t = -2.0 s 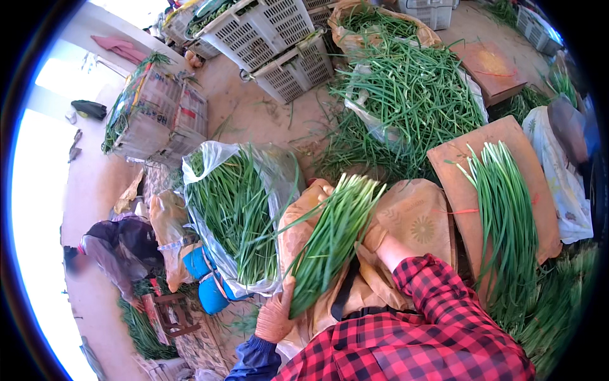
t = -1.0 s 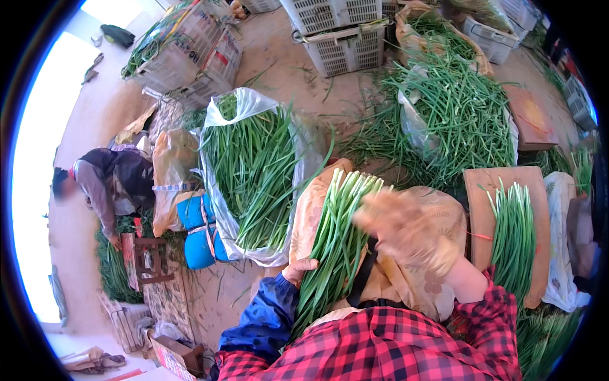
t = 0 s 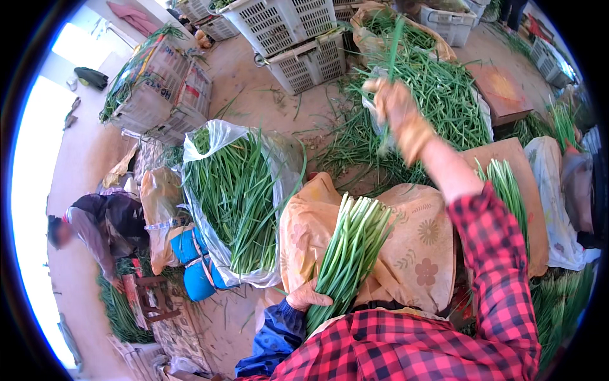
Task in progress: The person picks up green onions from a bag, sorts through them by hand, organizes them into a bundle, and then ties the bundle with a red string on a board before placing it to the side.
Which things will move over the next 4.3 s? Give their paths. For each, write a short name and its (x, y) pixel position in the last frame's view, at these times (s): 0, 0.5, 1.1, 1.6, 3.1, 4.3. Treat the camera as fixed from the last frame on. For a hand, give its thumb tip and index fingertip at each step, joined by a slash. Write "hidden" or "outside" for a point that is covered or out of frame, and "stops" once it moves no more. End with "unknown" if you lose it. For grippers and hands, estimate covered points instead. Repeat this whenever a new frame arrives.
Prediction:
bunch of green onions: (347, 259) (321, 256) (328, 256) (320, 255) (330, 254) (311, 261)
left hand: (330, 303)/(345, 276) (317, 289)/(330, 264) (322, 289)/(329, 263) (310, 290)/(325, 266) (317, 292)/(332, 260) (292, 296)/(313, 268)
right hand: (379, 78)/(367, 86) (330, 234)/(345, 192) (343, 197)/(352, 196) (368, 150)/(357, 136) (344, 209)/(340, 191) (399, 152)/(385, 142)

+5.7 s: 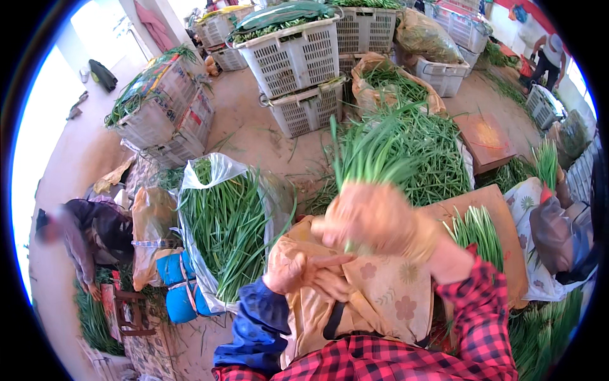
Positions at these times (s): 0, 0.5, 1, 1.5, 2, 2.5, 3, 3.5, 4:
bunch of green onions: (371, 171) (328, 246) (283, 260) (306, 275) (310, 275) (312, 297) (521, 228) (477, 259) (461, 252)
left hand: (315, 251)/(340, 251) (321, 286)/(334, 286) (285, 330)/(291, 319) (287, 351)/(284, 339) (288, 342)/(289, 330) (270, 306)/(272, 294) (370, 222)/(372, 195) (448, 253)/(478, 238) (456, 255)/(477, 242)
right hand: (335, 238)/(325, 227) (310, 327)/(299, 323) (327, 318)/(297, 304) (292, 342)/(256, 324) (289, 343)/(260, 325) (291, 324)/(262, 302) (522, 260)/(546, 229) (474, 270)/(497, 248) (480, 232)/(476, 239)

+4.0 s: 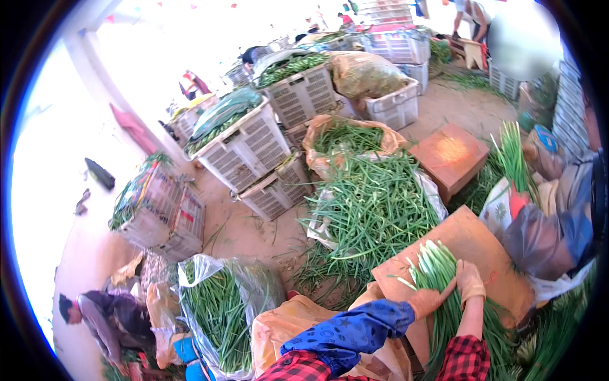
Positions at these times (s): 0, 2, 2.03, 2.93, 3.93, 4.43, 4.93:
bunch of green onions: hidden hidden hidden hidden (208, 309) (214, 331) (213, 334)
left hand: (436, 296)/(456, 276) (238, 361)/(233, 357) (236, 360)/(231, 356) (227, 354)/(228, 353) (218, 374)/(214, 369) (252, 363)/(249, 359) (229, 350)/(226, 343)
right hand: (460, 261)/(460, 269) (280, 367)/(279, 364) (281, 367)/(280, 364) (240, 370)/(211, 354) (204, 315)/(198, 308) (216, 343)/(208, 337) (215, 346)/(203, 338)

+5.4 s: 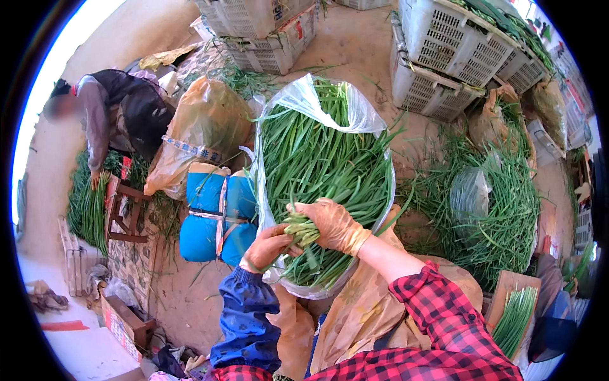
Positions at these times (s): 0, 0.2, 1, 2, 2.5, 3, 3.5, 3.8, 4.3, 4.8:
bunch of green onions: (319, 219) (332, 204) (552, 174) (426, 311) (425, 314) (454, 258) (491, 250) (446, 250) (384, 277) (377, 265)
left hand: (290, 236)/(300, 227) (312, 244)/(291, 217) (303, 213)/(282, 193) (420, 314)/(426, 292) (430, 317)/(429, 291) (473, 228)/(474, 223) (448, 305)/(467, 262) (405, 302)/(421, 275) (348, 326)/(347, 317) (345, 318)/(345, 312)
right hand: (302, 232)/(293, 207) (320, 215)/(318, 194) unknown

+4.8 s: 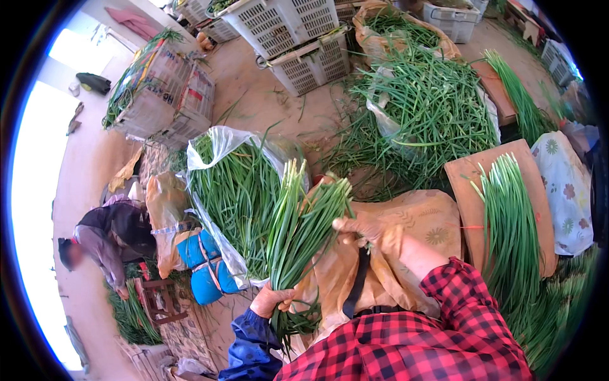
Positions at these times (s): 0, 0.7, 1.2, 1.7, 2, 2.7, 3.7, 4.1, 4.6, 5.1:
bunch of green onions: (297, 238) (306, 255) (314, 260) (312, 260) (308, 258) (304, 258) (308, 258) (302, 259) (306, 255) (307, 256)
left hand: (293, 293)/(294, 287) (292, 310)/(292, 302) (295, 313)/(294, 306) (291, 313)/(289, 305) (288, 311)/(286, 304) (289, 309)/(288, 303) (295, 305)/(295, 302) (292, 309)/(288, 313) (297, 304)/(295, 307) (298, 306)/(297, 298)
right hand: (337, 220)/(334, 227) (351, 222)/(352, 206) (375, 202)/(370, 206) (341, 234)/(338, 237) (394, 165)/(384, 168) (391, 141)/(386, 149) (347, 245)/(338, 241) (375, 120)/(360, 135) (347, 206)/(350, 200) (396, 147)/(393, 144)

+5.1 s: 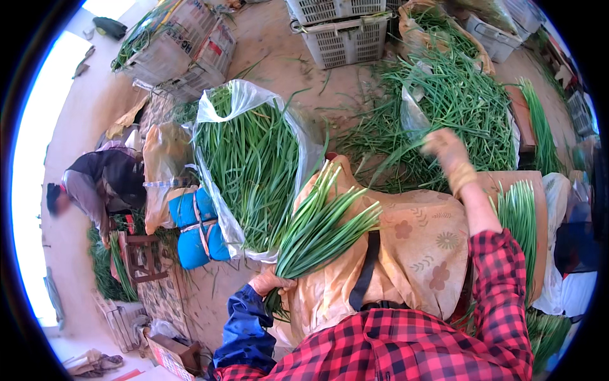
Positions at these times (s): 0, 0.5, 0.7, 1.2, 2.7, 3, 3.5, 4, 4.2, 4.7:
bunch of green onions: (314, 233) (317, 231) (323, 223) (313, 222) (316, 223) (315, 221) (317, 221) (320, 218) stops
left hand: (295, 285)/(295, 276) (292, 281)/(294, 269) (296, 271)/(295, 255) (286, 265)/(279, 244) (290, 267)/(282, 242) (291, 267)/(283, 241) (293, 266)/(286, 244) (292, 266)/(284, 242) (300, 264)/(293, 249) (298, 268)/(297, 253)
right hand: (430, 143)/(426, 138) (350, 199)/(345, 197) (365, 186)/(360, 184) (398, 148)/(390, 146) (341, 189)/(344, 202) (321, 235)/(324, 242) (373, 182)/(375, 160) (351, 182)/(348, 178) (376, 128)/(369, 125) (355, 187)/(358, 192)

